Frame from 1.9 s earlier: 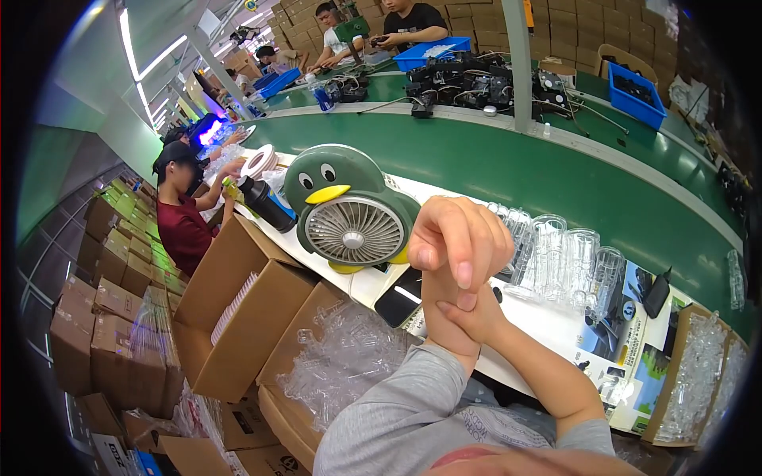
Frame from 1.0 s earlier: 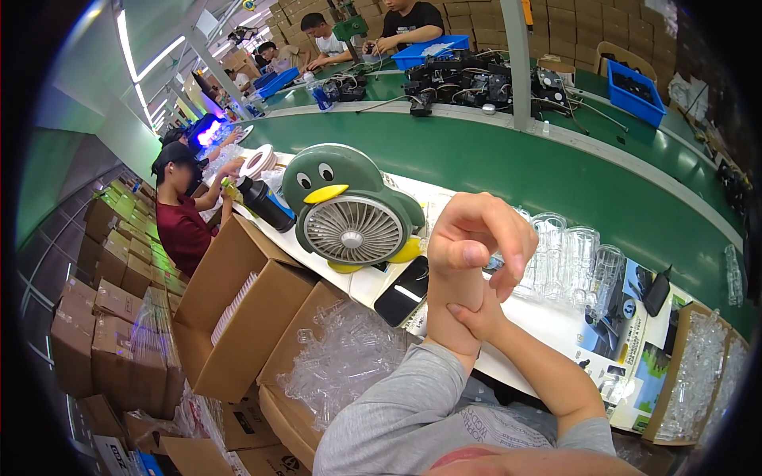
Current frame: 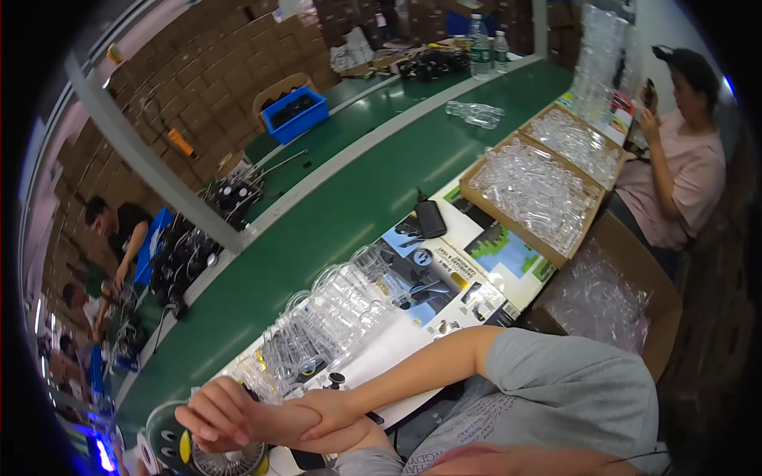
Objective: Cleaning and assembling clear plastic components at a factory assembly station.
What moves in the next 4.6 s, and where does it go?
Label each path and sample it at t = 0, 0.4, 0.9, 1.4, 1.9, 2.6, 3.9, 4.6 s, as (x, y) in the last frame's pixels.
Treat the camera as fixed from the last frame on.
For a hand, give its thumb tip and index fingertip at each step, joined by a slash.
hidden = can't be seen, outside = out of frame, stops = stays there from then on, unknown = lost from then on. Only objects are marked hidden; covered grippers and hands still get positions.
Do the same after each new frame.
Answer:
clear plastic flanged tube: hidden hidden (350, 297) (327, 262) (287, 273) (263, 281) (293, 274) (269, 269)
black glue bottle: (429, 218) (429, 218) (429, 218) (429, 218) (429, 218) (429, 216) (408, 156) (363, 247)
left hand: (195, 438)/(212, 436) (179, 444)/(187, 444) (169, 393)/(186, 395) (229, 312)/(238, 299) (298, 280)/(281, 253) (282, 285)/(256, 260) (320, 290)/(273, 256) (290, 277)/(243, 252)
right hand: (308, 443)/(278, 415) (317, 429)/(298, 407) (351, 301)/(349, 276) (332, 288)/(346, 255) (311, 302)/(319, 261) (435, 215)/(421, 218) (419, 149)/(407, 126) (360, 255)/(354, 209)

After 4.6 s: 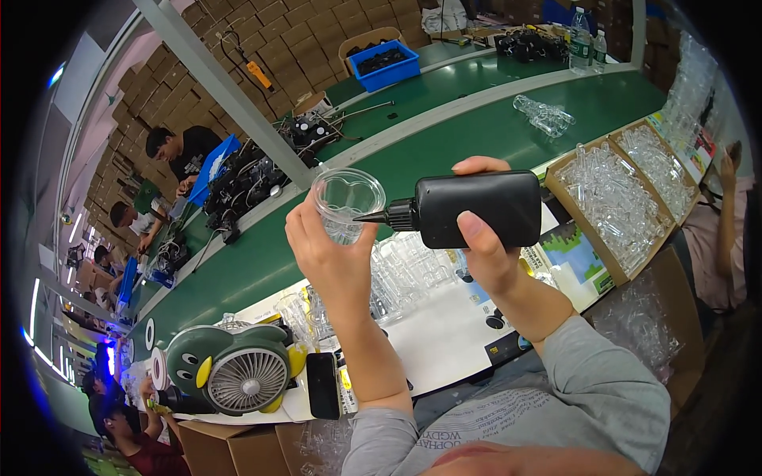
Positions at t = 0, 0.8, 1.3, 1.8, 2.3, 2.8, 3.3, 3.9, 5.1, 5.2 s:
clear plastic flanged tube: (346, 211) (346, 212) (341, 212) (336, 212) (332, 213) (323, 214) (318, 220) (319, 224) (325, 235) (326, 237)
black glue bottle: (470, 211) (465, 212) (466, 211) (468, 209) (471, 206) (473, 201) (472, 199) (477, 194) stops
left hand: (366, 223)/(323, 187) (366, 222)/(323, 188) (363, 224)/(318, 189) (367, 219)/(315, 190) (366, 215)/(310, 191) (357, 215)/(299, 196) (353, 213)/(291, 196) (352, 214)/(289, 198) (344, 234)/(308, 196) (344, 231)/(308, 197)
right hand: (459, 218)/(460, 169) (453, 221)/(453, 169) (455, 220)/(454, 171) (459, 213)/(455, 170) (464, 209)/(459, 166) (470, 204)/(457, 162) (470, 201)/(456, 161) stops

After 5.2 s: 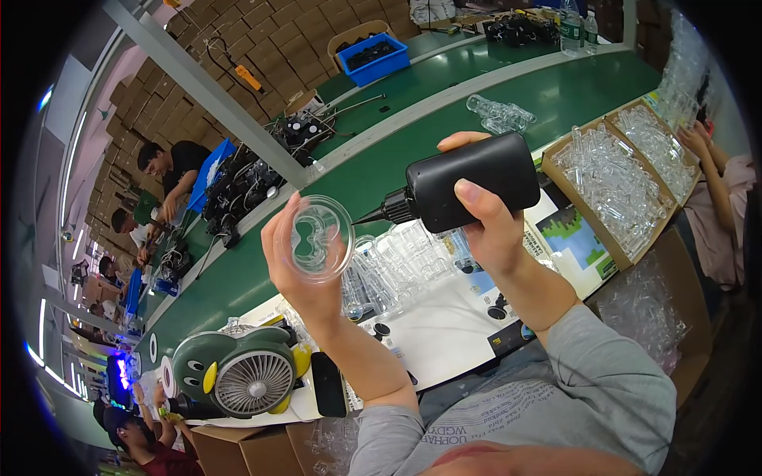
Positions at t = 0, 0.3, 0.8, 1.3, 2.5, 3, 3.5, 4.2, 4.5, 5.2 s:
clear plastic flanged tube: (317, 238) (314, 236) (318, 233) (318, 233) (306, 232) (308, 232) (354, 222) (382, 238) (380, 242) (406, 217)
black glue bottle: (464, 183) (466, 181) (470, 174) (470, 176) (489, 169) (519, 197) hidden hidden hidden (518, 196)
left hand: (334, 230)/(295, 199) (339, 228)/(290, 207) (340, 244)/(285, 220) (318, 244)/(285, 213) (265, 224)/(276, 224) (271, 225)/(274, 233) (360, 233)/(306, 236) (407, 260)/(352, 261) (400, 264)/(347, 268) (392, 204)/(357, 208)
right hand: (459, 190)/(447, 147) (457, 188)/(446, 145) (464, 179)/(453, 138) (463, 179)/(453, 139) (481, 175)/(481, 145) (537, 205)/(513, 189) (455, 234)/(402, 190) (477, 245)/(404, 229) (487, 260)/(403, 235) (418, 253)/(394, 198)

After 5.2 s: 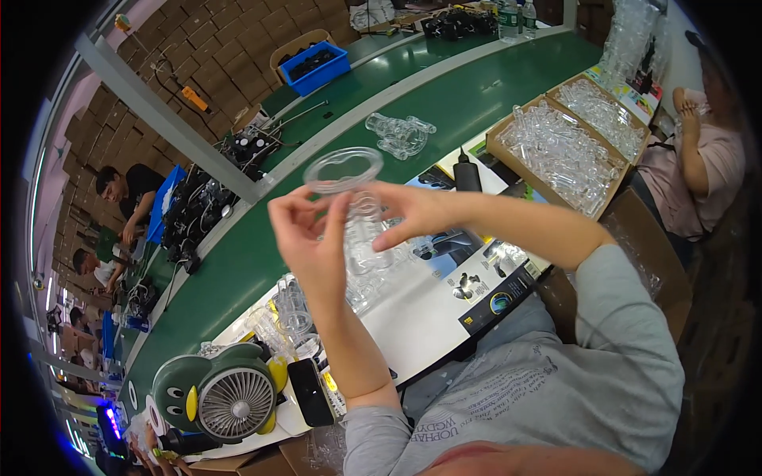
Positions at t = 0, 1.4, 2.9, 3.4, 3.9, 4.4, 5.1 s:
clear plastic flanged tube: (355, 208) (337, 187) (327, 260) (331, 263) (333, 266) (335, 273) (335, 288)
clear plastic rocket-shaped body: (400, 134) (274, 192) (241, 310) (250, 316) (257, 321) (240, 293) (250, 323)
left hand: (339, 197)/(306, 205) (235, 217)/(241, 198) (197, 413)/(154, 335) (207, 424)/(158, 355) (223, 447)/(168, 373) (177, 364)/(164, 300) (189, 407)/(161, 349)
right hand: (372, 243)/(342, 193) (337, 224)/(312, 197) (362, 257)/(335, 231) (360, 255)/(336, 233) (356, 251)/(330, 233) (360, 282)/(343, 251) (360, 287)/(336, 264)

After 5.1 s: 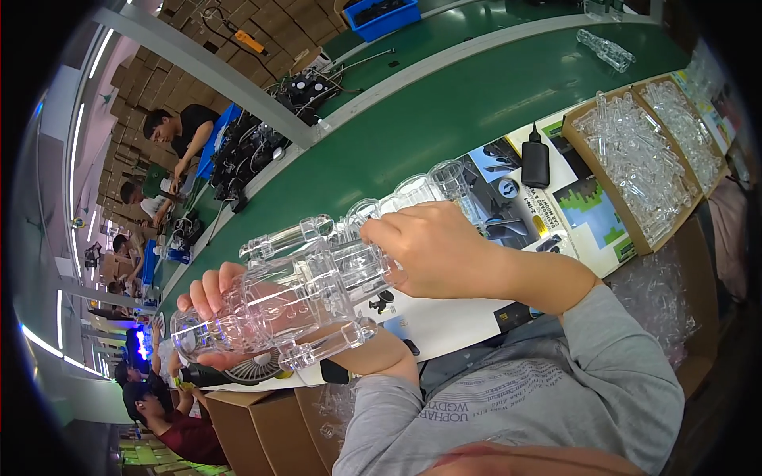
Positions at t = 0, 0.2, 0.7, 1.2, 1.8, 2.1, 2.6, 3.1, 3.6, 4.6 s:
clear plastic flanged tube: (369, 268) (362, 273) (348, 288) (349, 293) (353, 298) (354, 276) (350, 254) (342, 275) (354, 280) (356, 272)
clear plastic rocket-shaped body: (268, 306) (263, 313) (253, 326) (252, 334) (257, 343) (253, 319) (235, 307) (242, 310) stops
left hand: (205, 367)/(184, 310) (205, 378)/(177, 319) (201, 387)/(175, 335) (203, 395)/(177, 345) (213, 410)/(178, 360) (199, 373)/(174, 318) (197, 367)/(170, 316) (194, 358)/(174, 312) (198, 350)/(175, 305) (194, 358)/(175, 306)
right hand: (398, 265)/(375, 239) (396, 265)/(356, 236) (396, 284)/(337, 260) (389, 284)/(330, 299) (397, 312)/(345, 267) (388, 297)/(345, 241) (494, 161)/(409, 71) (549, 183)/(408, 70) (555, 171)/(401, 77) (411, 254)/(360, 143)

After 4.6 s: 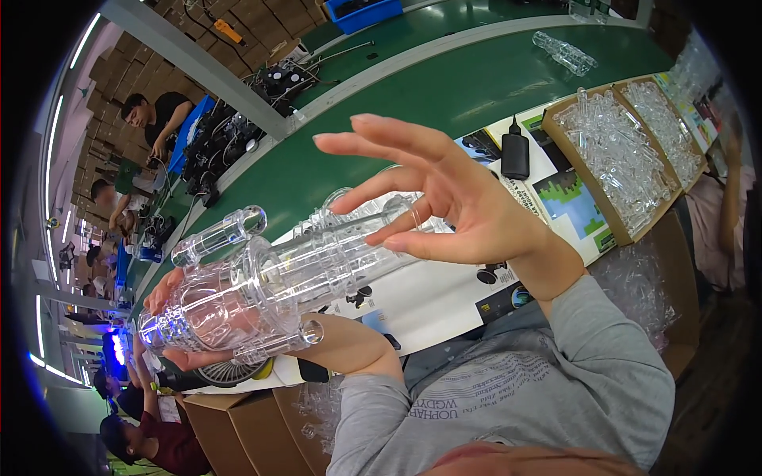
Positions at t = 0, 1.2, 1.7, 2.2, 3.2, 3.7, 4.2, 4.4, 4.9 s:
clear plastic flanged tube: (339, 259) (331, 263) (301, 245) (346, 226) (309, 243) (344, 252) (354, 285) (347, 297) (339, 299)
clear plastic rocket-shaped body: (219, 303) (212, 308) (209, 308) (222, 277) (219, 317) (227, 324) (224, 329) hidden hidden
left hand: (168, 360)/(146, 304) (170, 354)/(146, 306) (167, 364)/(147, 318) (165, 334)/(156, 278) (185, 392)/(153, 345) (192, 401)/(154, 352) (199, 407)/(171, 378) unknown
right hand: (400, 239)/(351, 115) (441, 181)/(391, 58) (435, 154)/(391, 55) (430, 138)/(434, 136) (451, 122)/(384, 103) (479, 144)/(347, 138) (502, 211)/(331, 197) (502, 227)/(324, 220) (500, 236)/(326, 211)

